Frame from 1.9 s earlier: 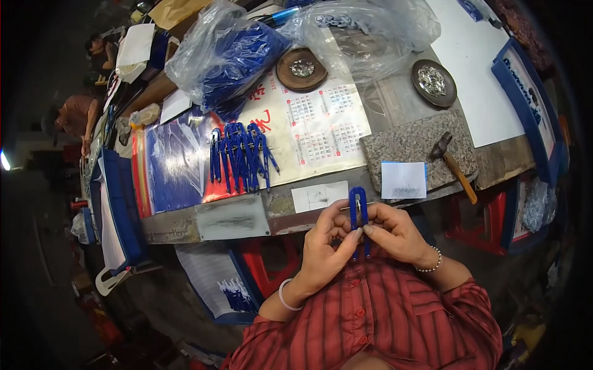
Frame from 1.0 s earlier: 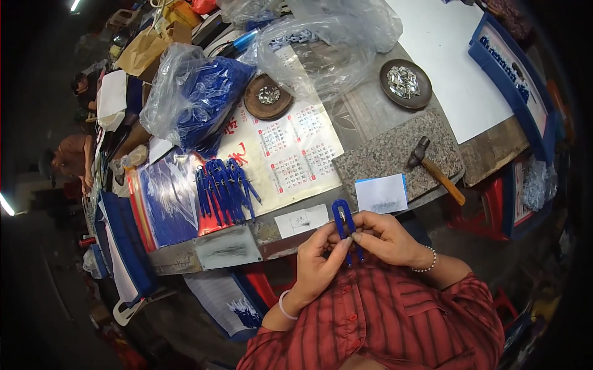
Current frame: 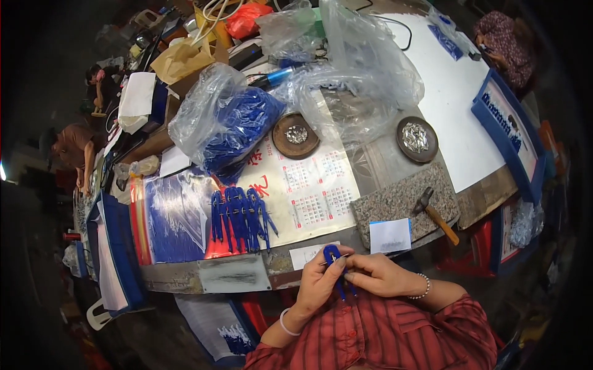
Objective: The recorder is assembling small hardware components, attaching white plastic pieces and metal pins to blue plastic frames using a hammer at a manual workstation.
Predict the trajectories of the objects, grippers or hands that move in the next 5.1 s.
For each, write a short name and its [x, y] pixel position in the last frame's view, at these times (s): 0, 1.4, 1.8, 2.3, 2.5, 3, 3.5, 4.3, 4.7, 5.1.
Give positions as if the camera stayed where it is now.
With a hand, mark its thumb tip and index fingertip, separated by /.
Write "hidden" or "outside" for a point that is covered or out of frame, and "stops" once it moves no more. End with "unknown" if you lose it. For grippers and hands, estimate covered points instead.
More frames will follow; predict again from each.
blue plastic compass frame: [338, 270] [301, 275] [303, 274] [314, 280] [324, 278] [347, 291] [350, 295] [355, 291] stops
white plastic compass head: hidden hidden hidden [340, 118] [356, 169] [362, 256] [360, 271] [363, 261] stops
left hand: [340, 261]/[347, 250] [298, 264]/[300, 250] [303, 264]/[304, 250] [317, 269]/[319, 255] [331, 270]/[333, 251] [360, 285]/[368, 268] [362, 288]/[368, 268] [367, 284]/[372, 265] unknown
right hand: [350, 277]/[345, 272] [302, 108]/[301, 103] [320, 106]/[316, 98] [348, 116]/[348, 116] [365, 162]/[360, 162] [370, 247]/[363, 245] [364, 260]/[359, 255] [365, 250]/[360, 252] [367, 247]/[360, 249] [365, 246]/[358, 247]

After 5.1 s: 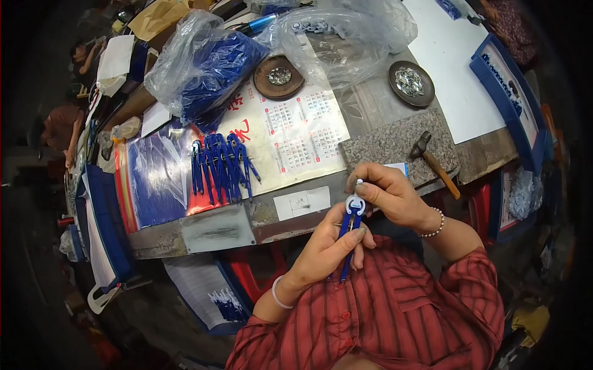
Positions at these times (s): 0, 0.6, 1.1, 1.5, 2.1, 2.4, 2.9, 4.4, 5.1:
blue plastic compass frame: [348, 239] [348, 234] [347, 232] [349, 229] [338, 224] [341, 223] hidden [346, 224] [342, 220]
white plastic compass head: [355, 204] [354, 200] [354, 197] [356, 194] [341, 190] [344, 189] hidden [353, 189] [345, 193]
small metal pin: hidden hidden hidden hidden hidden hidden hidden [375, 192] [350, 202]
left hand: [360, 230]/[366, 211] [360, 226]/[364, 209] [359, 222]/[364, 201] [359, 219]/[362, 197] [349, 214]/[350, 192] [352, 212]/[353, 192] unknown
right hand: [358, 188]/[350, 191] [358, 184]/[353, 188] [359, 182]/[352, 186] [367, 175]/[360, 176] [426, 95]/[426, 90] [422, 93]/[425, 89] [420, 87]/[421, 81] [383, 191]/[377, 187] [363, 205]/[357, 194]

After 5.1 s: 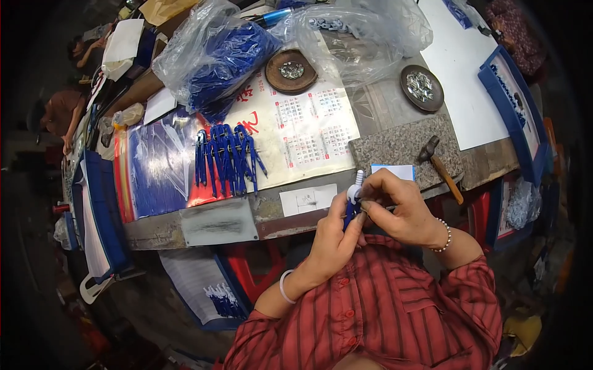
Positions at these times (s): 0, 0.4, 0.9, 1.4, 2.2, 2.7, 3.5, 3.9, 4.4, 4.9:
blue plastic compass frame: [349, 218] [351, 218] [350, 218] [352, 221] [373, 227] [368, 220] [363, 219] [367, 221] [367, 227] hidden
white plastic compass head: [355, 191] [356, 192] [354, 190] [358, 194] [381, 194] [375, 187] [369, 186] [372, 187] [375, 193] hidden
small metal pin: hidden hidden hidden hidden hidden hidden hidden [426, 116] [405, 175] [379, 204]
left hand: [362, 216]/[356, 191] [362, 216]/[353, 191] [361, 214]/[353, 191] [362, 218]/[357, 195] [387, 216]/[388, 208] [383, 209]/[383, 190] [375, 209]/[376, 191] [378, 211]/[381, 193] [380, 217]/[383, 197] unknown
right hand: [373, 204]/[367, 193] [373, 206]/[368, 193] [366, 204]/[365, 192] [367, 207]/[364, 183] [384, 173]/[373, 188] [437, 122]/[435, 111] [429, 81]/[429, 82] [432, 113]/[430, 106] [410, 175]/[408, 169] [389, 206]/[384, 200]

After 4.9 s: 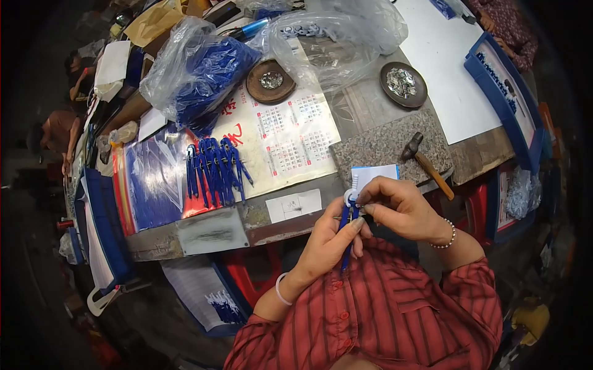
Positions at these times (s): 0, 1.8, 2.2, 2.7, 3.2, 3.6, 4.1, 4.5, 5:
blue plastic compass frame: hidden [368, 234] [374, 227] stops
wooden-handled hammer: [426, 165] [426, 165] [428, 165] [421, 209] [415, 212] [420, 220] [397, 214] [425, 217] [411, 213]
right hand: [370, 208]/[363, 202] [382, 210]/[370, 199] [434, 174]/[435, 151] [422, 219]/[419, 194] [416, 225]/[410, 198] [416, 227]/[406, 202] [407, 228]/[397, 202] [420, 224]/[415, 196] [406, 222]/[402, 193]

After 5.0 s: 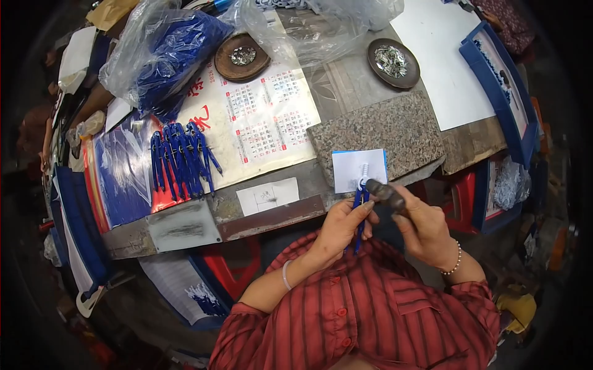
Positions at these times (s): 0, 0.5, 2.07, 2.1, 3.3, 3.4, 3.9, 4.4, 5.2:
blue plastic compass frame: [359, 216] [355, 223] [218, 270] [210, 275] hidden hidden hidden hidden hidden
white plastic compass head: [363, 182] [362, 187] [198, 253] [190, 260] hidden hidden hidden hidden hidden
wooden-handled hammer: [401, 206] [420, 157] [423, 161] stops
left hand: [370, 200]/[376, 216] [365, 210]/[376, 206] [230, 277]/[228, 270] [219, 282]/[218, 275] [171, 285]/[166, 280] [168, 269]/[163, 263] [208, 236]/[208, 227] [286, 267]/[287, 257] [181, 219]/[178, 210]
right hand: [395, 217]/[392, 184] [425, 166]/[422, 144] [294, 270]/[292, 262] [294, 271]/[293, 263] [287, 273]/[282, 261] [284, 270]/[281, 258] [286, 265]/[287, 251] [300, 289]/[293, 275] [317, 294]/[311, 284]

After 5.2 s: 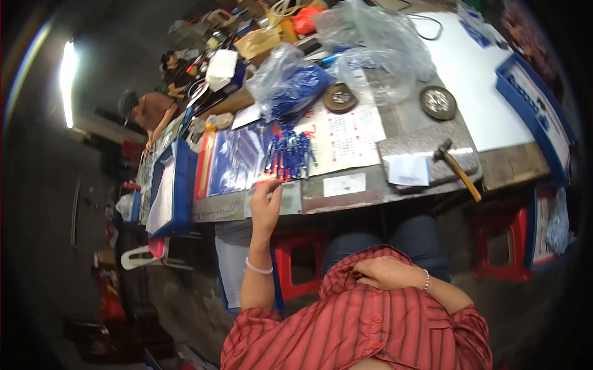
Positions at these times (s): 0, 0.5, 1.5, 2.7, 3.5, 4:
blue plastic compass frame: [271, 154] [276, 157] [358, 192] [335, 177] [331, 170] [356, 183]
white plastic compass head: hidden hidden hidden hidden [387, 108] [377, 168]
left hand: [279, 186]/[279, 182] [275, 160]/[271, 156] [361, 202]/[366, 195] [342, 183]/[350, 175] [329, 167]/[341, 161] [367, 191]/[379, 188]
right hand: [361, 283]/[358, 274] [367, 253]/[366, 244] [367, 213]/[369, 214] [374, 77]/[373, 74] [394, 106]/[392, 103] [383, 160]/[383, 159]

